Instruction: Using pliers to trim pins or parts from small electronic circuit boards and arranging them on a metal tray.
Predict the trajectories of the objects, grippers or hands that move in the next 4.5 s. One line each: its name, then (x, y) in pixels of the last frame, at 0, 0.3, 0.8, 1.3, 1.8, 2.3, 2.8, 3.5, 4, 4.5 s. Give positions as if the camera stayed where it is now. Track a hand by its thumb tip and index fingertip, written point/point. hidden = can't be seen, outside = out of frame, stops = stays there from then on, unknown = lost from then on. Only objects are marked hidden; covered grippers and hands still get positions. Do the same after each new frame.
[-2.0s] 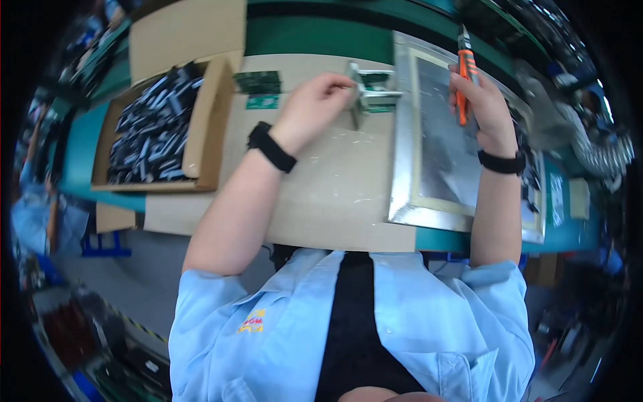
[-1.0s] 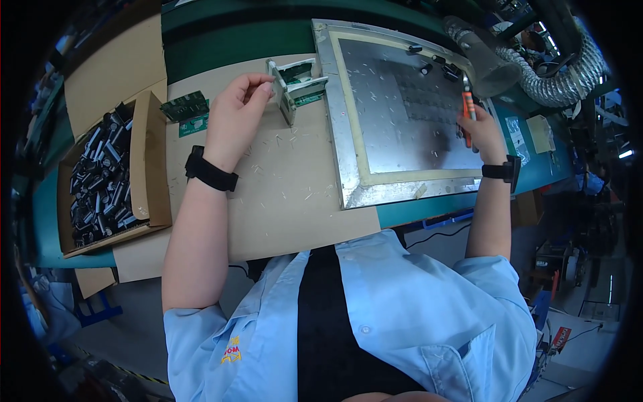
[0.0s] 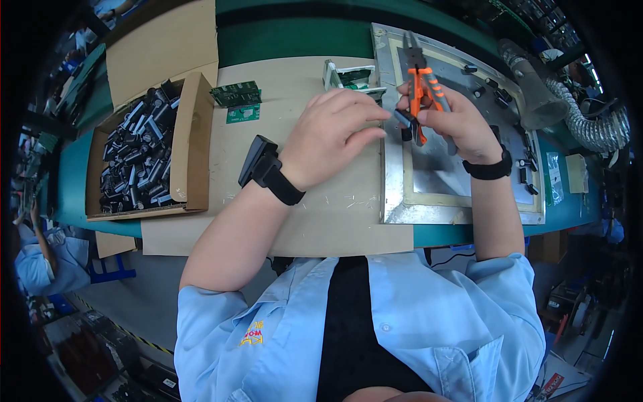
orange-handled cutting pliers: (421, 78) (403, 68) (413, 67) (410, 71) (383, 99) (371, 99) (368, 97) (374, 93) (380, 94) (458, 73)
black cylindrical capacitor: (402, 118) (386, 121) (342, 85) (325, 82) (328, 80) (332, 78) (333, 77) (322, 69) hidden hidden
black cylindrical capacitor: (407, 134) (410, 136) hidden hidden hidden hidden hidden hidden hidden (409, 121)
left hand: (378, 135)/(384, 118) (378, 134)/(387, 114) (351, 102)/(349, 83) (325, 90)/(319, 83) (328, 87)/(324, 80) (330, 87)/(324, 79) (334, 86)/(327, 82) (327, 77)/(319, 70) (140, 102)/(157, 81) (335, 91)/(332, 79)
right hand: (419, 116)/(404, 90) (407, 118)/(381, 97) (410, 106)/(385, 77) (405, 109)/(386, 77) (384, 123)/(376, 122) (370, 115)/(367, 123) (362, 114)/(374, 126) (376, 98)/(366, 116) (385, 96)/(368, 111) (448, 99)/(449, 83)

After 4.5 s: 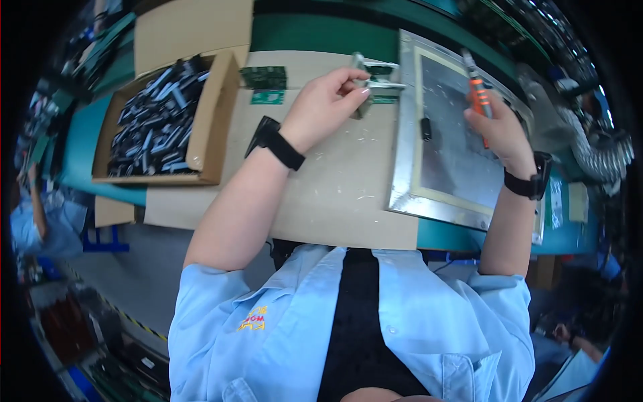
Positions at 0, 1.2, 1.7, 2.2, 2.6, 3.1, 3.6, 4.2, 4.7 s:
orange-handled cutting pliers: (477, 90) (415, 70) (403, 81) (399, 103) (395, 102) (396, 102) (394, 103) (406, 100) (403, 101)
black cylindrical capacitor: (426, 129) (374, 91) (359, 79) (360, 79) (362, 79) (363, 79) (364, 79) (319, 38) hidden
left hand: (363, 89)/(361, 78) (374, 96)/(379, 77) (361, 85)/(353, 73) (364, 87)/(356, 76) (365, 88)/(356, 79) (364, 88)/(355, 79) (365, 89)/(356, 79) (318, 44)/(310, 40) (242, 38)/(250, 33)
right hand: (465, 113)/(467, 99) (408, 93)/(402, 85) (396, 102)/(393, 89) (400, 120)/(395, 124) (397, 117)/(394, 124) (390, 117)/(393, 126) (386, 115)/(397, 129) (408, 105)/(394, 116) (410, 104)/(394, 112)

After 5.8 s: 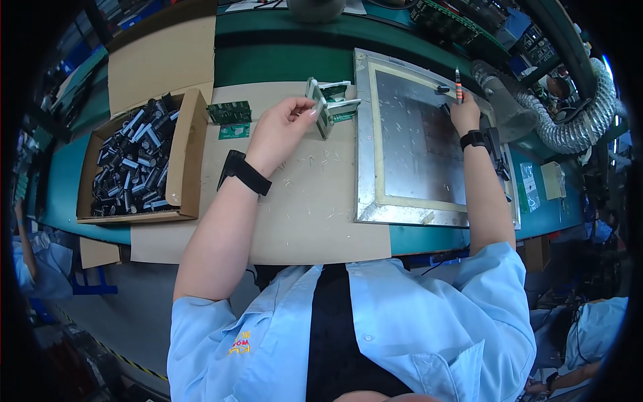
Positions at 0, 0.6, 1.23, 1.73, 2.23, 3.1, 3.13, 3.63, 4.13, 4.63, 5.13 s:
orange-handled cutting pliers: (458, 89) (395, 81) (363, 91) (346, 104) (350, 94) (373, 89) (371, 89) (376, 88) (367, 97) (369, 96) (344, 126)
green and white circuit-board jig: (331, 105) (331, 105) (330, 94) (327, 104) (328, 107) (324, 119) (324, 119) (327, 119) (330, 117) stops
black cylindrical capacitor: (447, 110) (380, 105) (328, 106) (308, 100) (312, 100) (303, 108) (303, 108) (305, 108) (310, 107) (312, 103) (315, 101)
left hand: (312, 113)/(313, 105) (325, 115)/(329, 105) (327, 113)/(324, 99) (312, 106)/(305, 98) (316, 110)/(307, 99) (307, 116)/(298, 105) (306, 116)/(297, 105) (307, 116)/(302, 105) (307, 115)/(307, 103) (308, 112)/(309, 100) (310, 110)/(311, 97)
right hand: (450, 101)/(458, 92) (388, 104)/(383, 95) (349, 111)/(349, 95) (348, 133)/(338, 103) (354, 124)/(344, 98) (374, 116)/(365, 94) (372, 117)/(361, 94) (372, 115)/(366, 93) (367, 125)/(361, 103) (370, 128)/(358, 107) (351, 150)/(344, 148)

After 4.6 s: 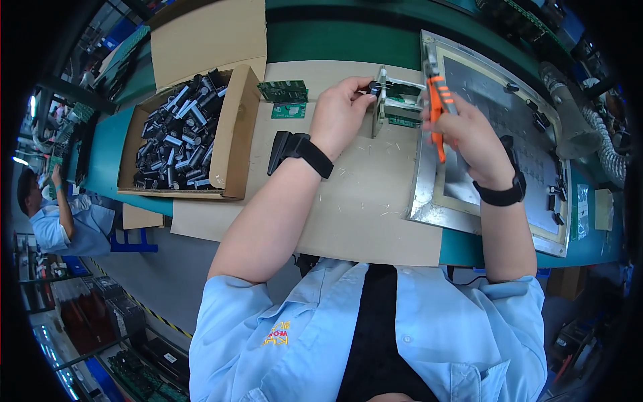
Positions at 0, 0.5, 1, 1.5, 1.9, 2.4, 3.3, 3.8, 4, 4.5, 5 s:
orange-handled cutting pliers: (437, 88) (407, 118) (399, 115) (401, 115) (416, 115) (421, 113) (522, 104) (562, 188) (556, 186) (519, 133) (472, 130)
black cylindrical capacitor: (374, 88) (377, 86) (378, 86) (376, 85) (368, 80) (335, 58) hidden hidden hidden hidden hidden
black cylindrical capacitor: hidden hidden hidden hidden hidden hidden hidden hidden hidden (499, 158) (451, 148)
left hand: (369, 97)/(371, 84) (371, 95)/(373, 81) (374, 95)/(374, 81) (374, 93)/(372, 77) (370, 90)/(363, 77) (339, 69)/(327, 48) (371, 101)/(371, 89) (373, 103)/(373, 91) (371, 104)/(370, 92) (370, 93)/(371, 83) (375, 96)/(376, 88)
right hand: (436, 125)/(423, 99) (413, 147)/(405, 142) (389, 137)/(390, 138) (390, 131)/(391, 134) (414, 122)/(402, 126) (424, 119)/(405, 121) (512, 122)/(504, 106) (554, 197)/(561, 192) (552, 196)/(559, 190) (506, 145)/(508, 129) (466, 150)/(465, 123)

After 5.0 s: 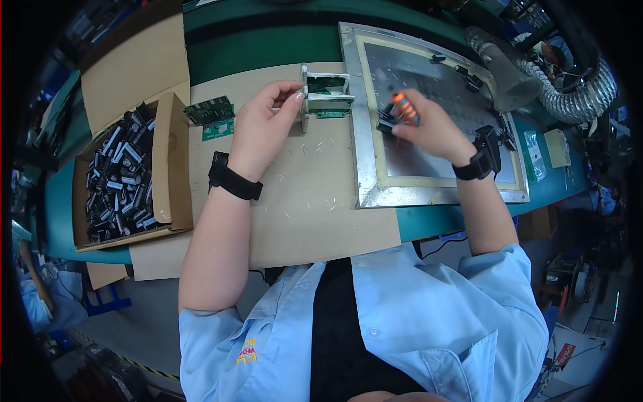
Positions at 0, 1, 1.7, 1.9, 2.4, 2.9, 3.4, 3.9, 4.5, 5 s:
orange-handled cutting pliers: (404, 106) (350, 67) (342, 64) (343, 68) (345, 97) (347, 102) (357, 103) (350, 97) (351, 97) (350, 91)
green and white circuit-board jig: (321, 96) (321, 96) (298, 98) (299, 99) (321, 95) stops
black cylindrical capacitor: (387, 114) (271, 73) (275, 91) (277, 94) (300, 92) (304, 94) (308, 91) (308, 90) (308, 91) (293, 80)
left hand: (299, 94)/(299, 86) (262, 73)/(268, 64) (279, 99)/(271, 88) (281, 106)/(270, 97) (305, 104)/(291, 97) (312, 104)/(297, 101) (312, 102)/(299, 98) (312, 100)/(298, 94) (312, 101)/(298, 95) (298, 91)/(286, 84)
right hand: (401, 126)/(396, 100) (346, 87)/(338, 64) (334, 90)/(323, 67) (336, 94)/(325, 71) (351, 117)/(352, 118) (352, 120)/(355, 124) (365, 121)/(365, 122) (355, 111)/(361, 119) (347, 113)/(359, 119) (353, 106)/(354, 112)

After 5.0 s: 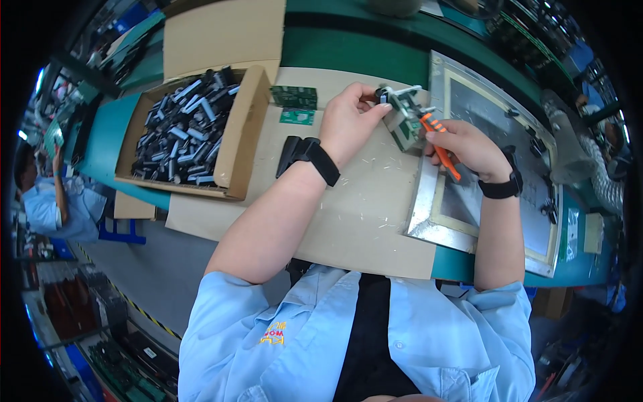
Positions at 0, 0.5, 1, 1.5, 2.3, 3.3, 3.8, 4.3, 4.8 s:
orange-handled cutting pliers: (431, 124) (432, 129) (477, 112) (463, 124) (446, 110) (446, 116) (432, 134) (427, 123) (427, 120)
black cylindrical capacitor: hidden hidden (460, 148) (436, 129) (390, 99) (386, 104) (387, 101) stops
left hand: (385, 107)/(375, 97) (220, 70)/(234, 61) (392, 119)/(391, 112) unknown
right hand: (430, 138)/(429, 145) (430, 137)/(430, 144) (470, 127)/(476, 117) (458, 139)/(467, 133) (432, 123)/(427, 119) (432, 131)/(432, 125) (423, 140)/(431, 156) (420, 124)/(427, 144) (415, 127)/(428, 144)

